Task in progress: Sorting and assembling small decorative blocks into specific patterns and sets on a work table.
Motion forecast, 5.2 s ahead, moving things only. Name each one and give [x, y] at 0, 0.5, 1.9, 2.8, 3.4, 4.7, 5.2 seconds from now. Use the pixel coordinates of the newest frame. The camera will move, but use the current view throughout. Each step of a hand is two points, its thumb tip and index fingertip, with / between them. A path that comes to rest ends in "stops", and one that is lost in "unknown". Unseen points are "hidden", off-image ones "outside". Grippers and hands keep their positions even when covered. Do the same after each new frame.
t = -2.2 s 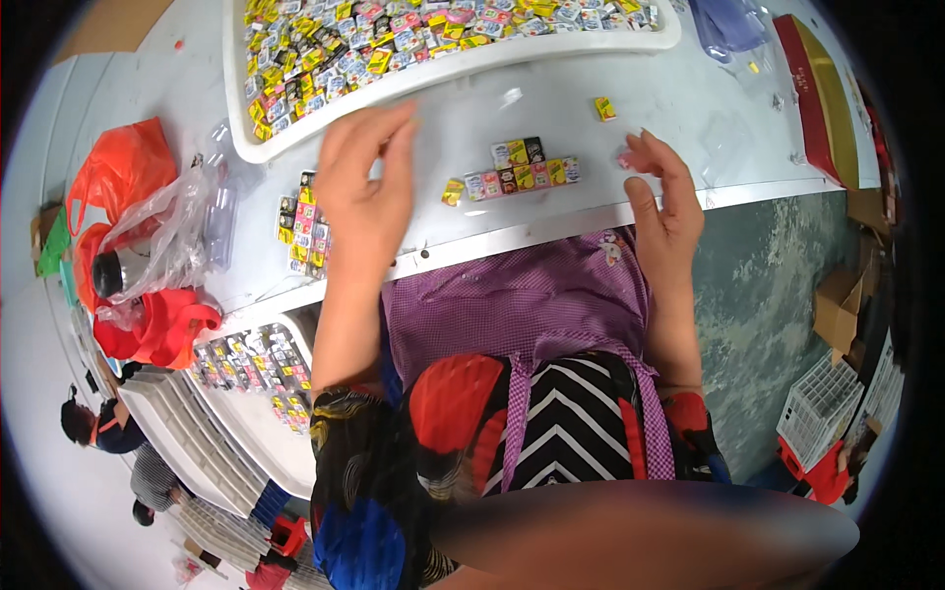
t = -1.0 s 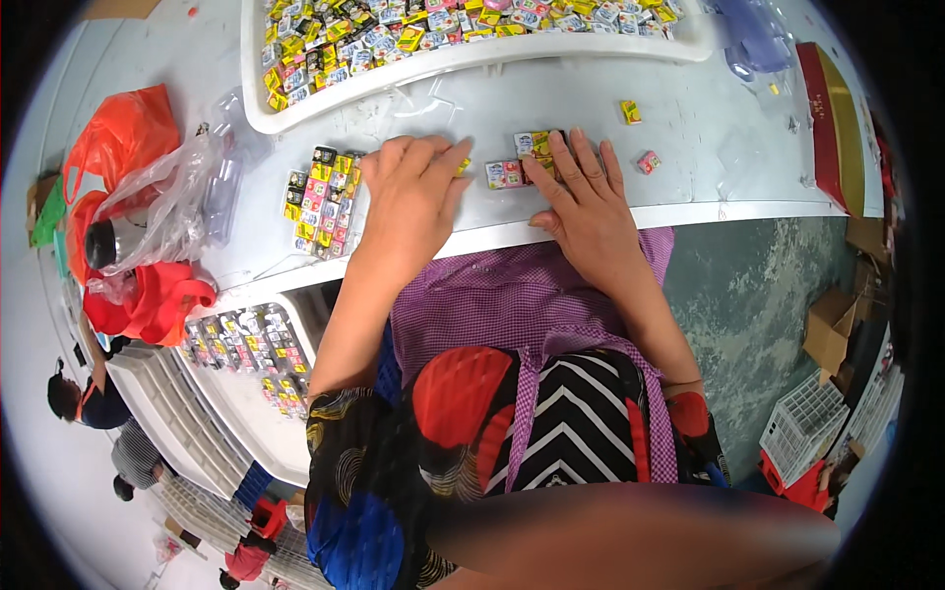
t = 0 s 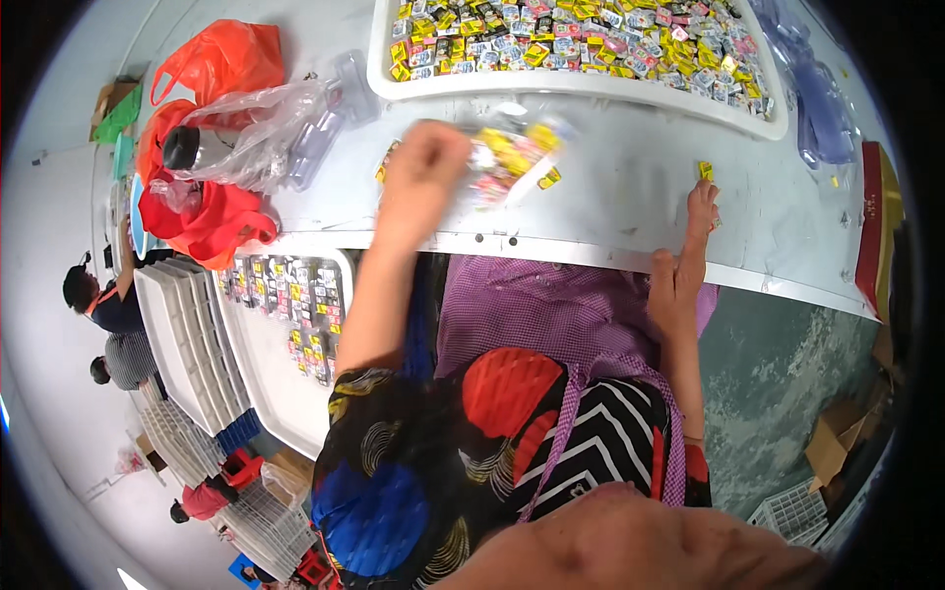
clear blister tray of colorful blocks: [509, 159] [408, 167] [402, 170] [394, 205] [394, 180] stops
stack of filled blister trays: [387, 165] [387, 165] [411, 181] [403, 219] [399, 193] stops
clear cross-shaped blister tray: [526, 133] [526, 133] [526, 133] [560, 161] [581, 181] [555, 213] [539, 200]
small yellow block: [549, 178] [549, 178] [549, 178] [549, 178] [549, 178] [504, 184] [488, 176]
left hand: [463, 146]/[458, 148] [369, 162]/[362, 161] [385, 171]/[399, 156] [365, 201]/[396, 174] [383, 179]/[363, 146] [502, 198]/[505, 173] [482, 187]/[484, 164]

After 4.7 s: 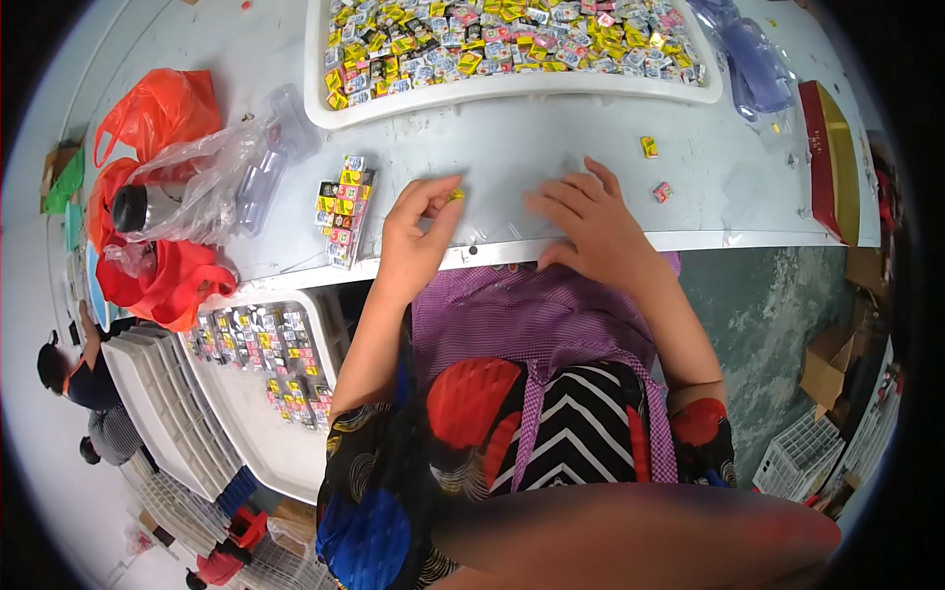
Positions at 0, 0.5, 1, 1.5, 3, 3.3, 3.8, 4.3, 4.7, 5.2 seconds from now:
clear cross-shaped blister tray: [509, 214] [492, 204] [492, 204] hidden [554, 210] [556, 204] [552, 209] [557, 208] [569, 214] [567, 211]
clear empty blister tray: hidden [531, 173] [567, 157] [742, 195] stops
small yellow block: [456, 193] [442, 188] [475, 189] hidden hidden [623, 189] stops
small yellow block: [648, 146] [648, 146] [648, 146] [648, 146] [648, 146] [648, 149] [624, 166] [596, 186] [572, 203] [574, 208]
small pink block: [663, 192] [663, 192] [663, 194] [662, 197] [586, 186] [611, 190] stops
left hand: [456, 208]/[456, 183] [435, 200]/[434, 178] [471, 202]/[474, 178] [575, 211]/[570, 200] [538, 239]/[541, 218] [521, 106]/[534, 81] [555, 39]/[556, 33] [538, 226]/[542, 197] [551, 233]/[551, 203] [548, 230]/[558, 209]
right hand: [544, 262]/[539, 210] [527, 204]/[522, 159] [557, 151]/[556, 130] [658, 210]/[662, 185] [587, 228]/[571, 206] [641, 163]/[637, 137] [585, 213]/[583, 192] [567, 231]/[565, 205] [579, 223]/[578, 203] [575, 226]/[567, 200]

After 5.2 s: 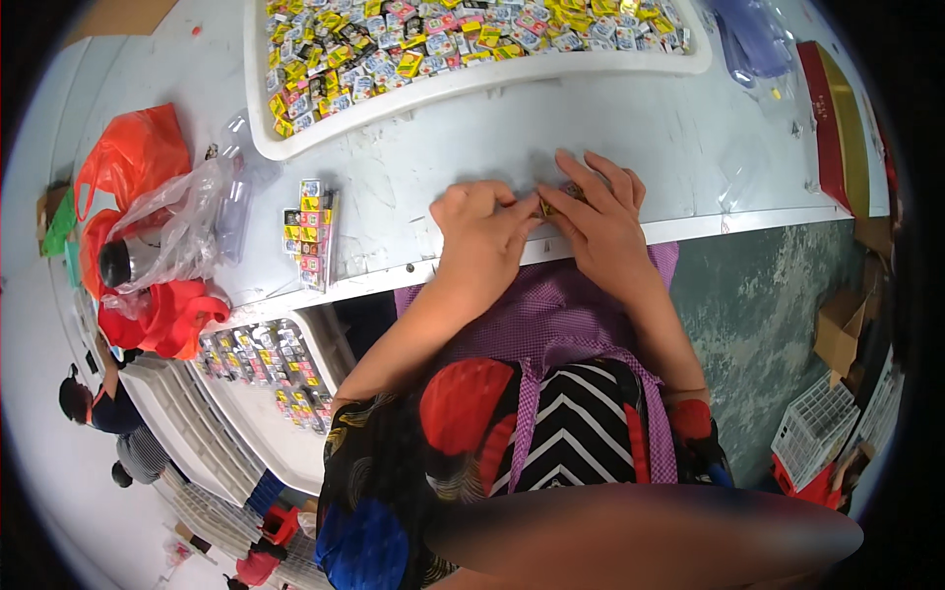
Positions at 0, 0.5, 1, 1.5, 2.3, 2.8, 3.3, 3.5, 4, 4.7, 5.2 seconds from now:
small yellow block: [546, 206] [557, 187] stops
small black block: hidden hidden hidden [593, 124] [547, 212] [568, 216] stops
small white and blue block: hidden hidden hidden [446, 116] [523, 212] [524, 219] [528, 225] stops
left hand: [526, 226]/[535, 203] [371, 60]/[371, 36] [400, 51]/[396, 39] [431, 134]/[443, 107] [520, 234]/[519, 203] [518, 243]/[520, 208] [509, 230]/[519, 213] [508, 231]/[518, 219] [518, 74]/[529, 52] [516, 165]/[517, 128] [504, 248]/[522, 215]
right hand: [556, 219]/[544, 192] [597, 163]/[590, 120] outside [608, 123]/[594, 99] [558, 207]/[551, 194] [580, 198]/[564, 177] [559, 224]/[541, 205] [557, 226]/[541, 201] [648, 22]/[645, 11] [647, 13]/[643, 2] [647, 11]/[645, 1]

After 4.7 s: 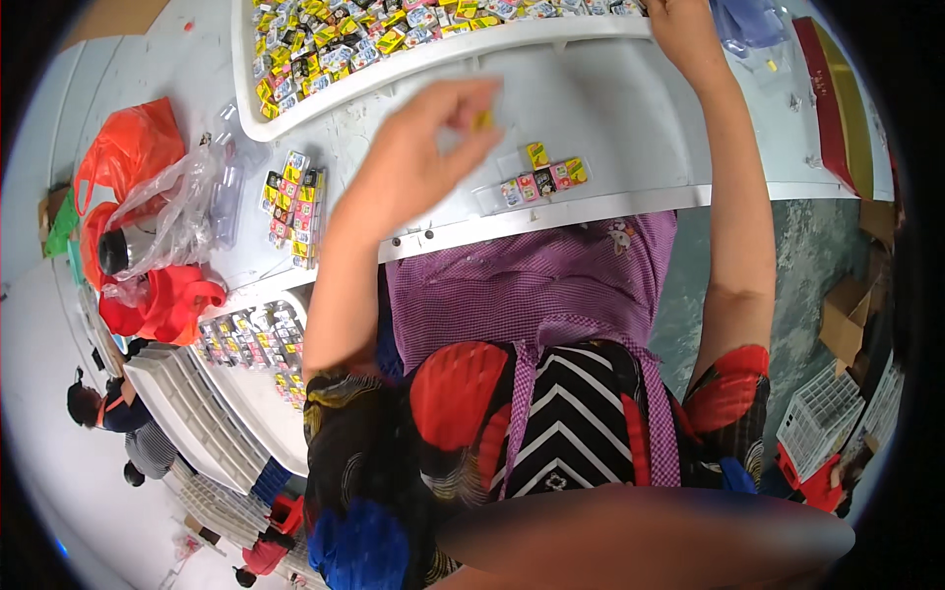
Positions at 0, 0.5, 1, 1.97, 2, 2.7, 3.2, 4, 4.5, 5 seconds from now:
small yellow block: [483, 119] hidden hidden [521, 189] stops
small pink block: hidden hidden hidden hidden hidden outside [517, 67] [505, 193] stops
left hand: [493, 134]/[492, 97] [489, 221]/[505, 187] [494, 236]/[509, 210] [498, 234]/[509, 208] [499, 235]/[509, 209] [484, 219]/[493, 198] [473, 218]/[469, 177] [485, 227]/[496, 194] [500, 241]/[504, 203] [398, 62]/[391, 32]
right hand: outside outside outside outside [536, 0]/outside [523, 2]/outside [509, 197]/[504, 191] [530, 184]/[522, 176] [583, 143]/[566, 108] outside

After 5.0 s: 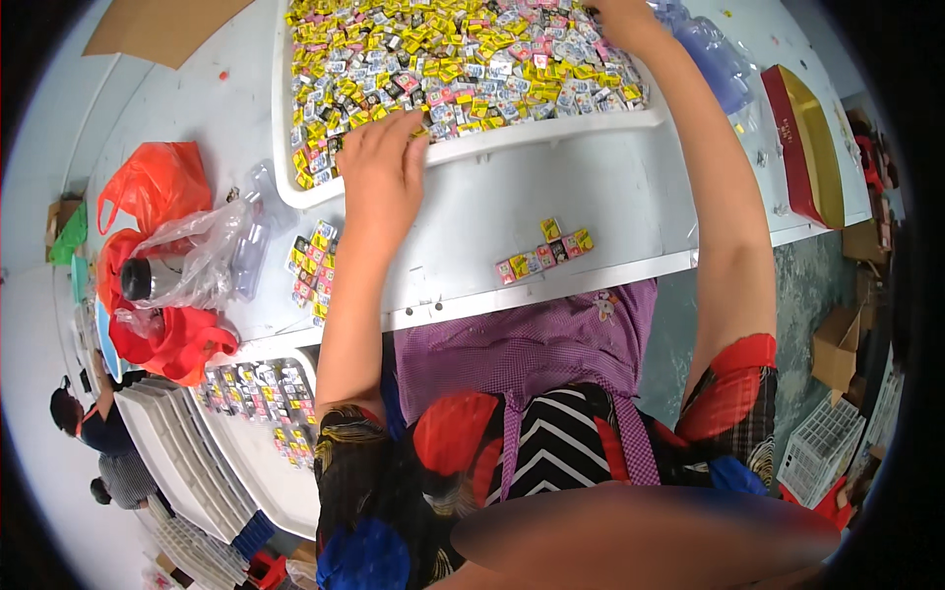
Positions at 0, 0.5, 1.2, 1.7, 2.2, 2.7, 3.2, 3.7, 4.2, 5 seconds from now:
stack of filled blister trays: [320, 280] [320, 280] [320, 280] [320, 280] [320, 280] [320, 280] [320, 280] [320, 280] [320, 280] [343, 271]
clear cross-shaped blister tray: [543, 255] [543, 255] [543, 255] [543, 255] [539, 252] [521, 258] [530, 252] [444, 241] [310, 255] [337, 258]
small white and blue block: hidden hidden [376, 118] [523, 228] [526, 239] hidden hidden hidden hidden hidden
left hand: [419, 148]/[415, 120] [398, 136]/[394, 119] [381, 122]/[382, 107] [514, 237]/[512, 228] [514, 241]/[517, 232] [491, 247]/[500, 229] [522, 218]/[523, 205] [402, 231]/[398, 230] [279, 247]/[277, 241] [337, 248]/[320, 239]
right hand: [595, 18]/[596, 11] [578, 9]/[583, 6] [613, 37]/[604, 23] [551, 233]/[539, 220] [548, 231]/[537, 220] [521, 303]/[517, 244] [538, 303]/[538, 235] [599, 261]/[588, 215] [392, 298]/[382, 252] [364, 265]/[376, 223]

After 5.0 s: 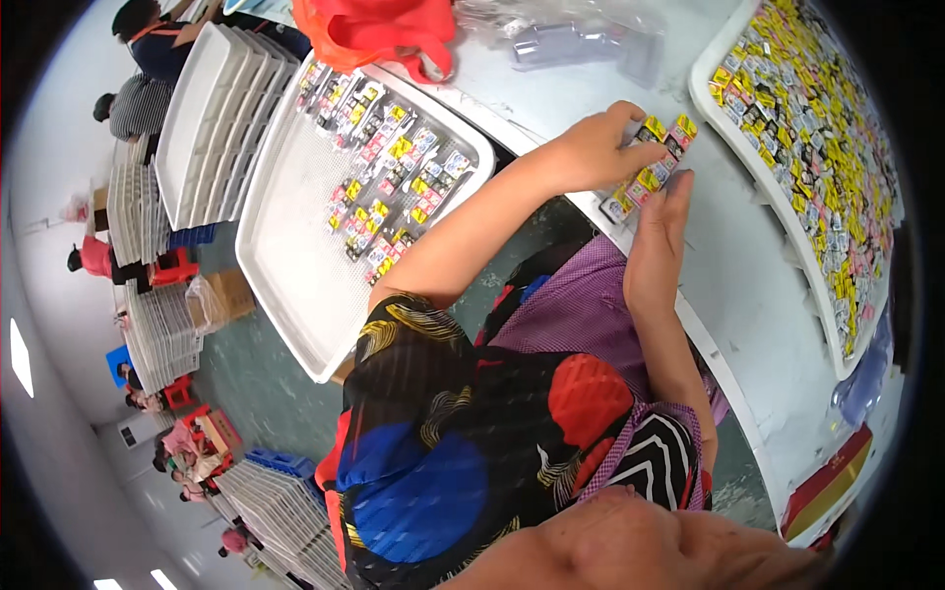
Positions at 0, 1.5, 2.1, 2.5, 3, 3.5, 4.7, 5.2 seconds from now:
stack of filled blister trays: [647, 174] [595, 222] [346, 156] [303, 194] [323, 185] stops
clear cross-shaped blister tray: [657, 162] [597, 212] [332, 150] [304, 191] hidden hidden hidden hidden
left hand: [661, 156]/[632, 120] [579, 186]/[616, 185] [319, 152]/[342, 135] [290, 188]/[289, 178] [309, 180]/[314, 167] [310, 177]/[309, 155] [568, 97]/[569, 61] [618, 84]/[626, 75]
right hand: [658, 192]/[679, 174] [530, 320]/[565, 240] [569, 291]/[634, 204] [619, 261]/[681, 182] [596, 251]/[652, 173] [597, 252]/[650, 177] [645, 226]/[673, 184] [666, 222]/[689, 188]

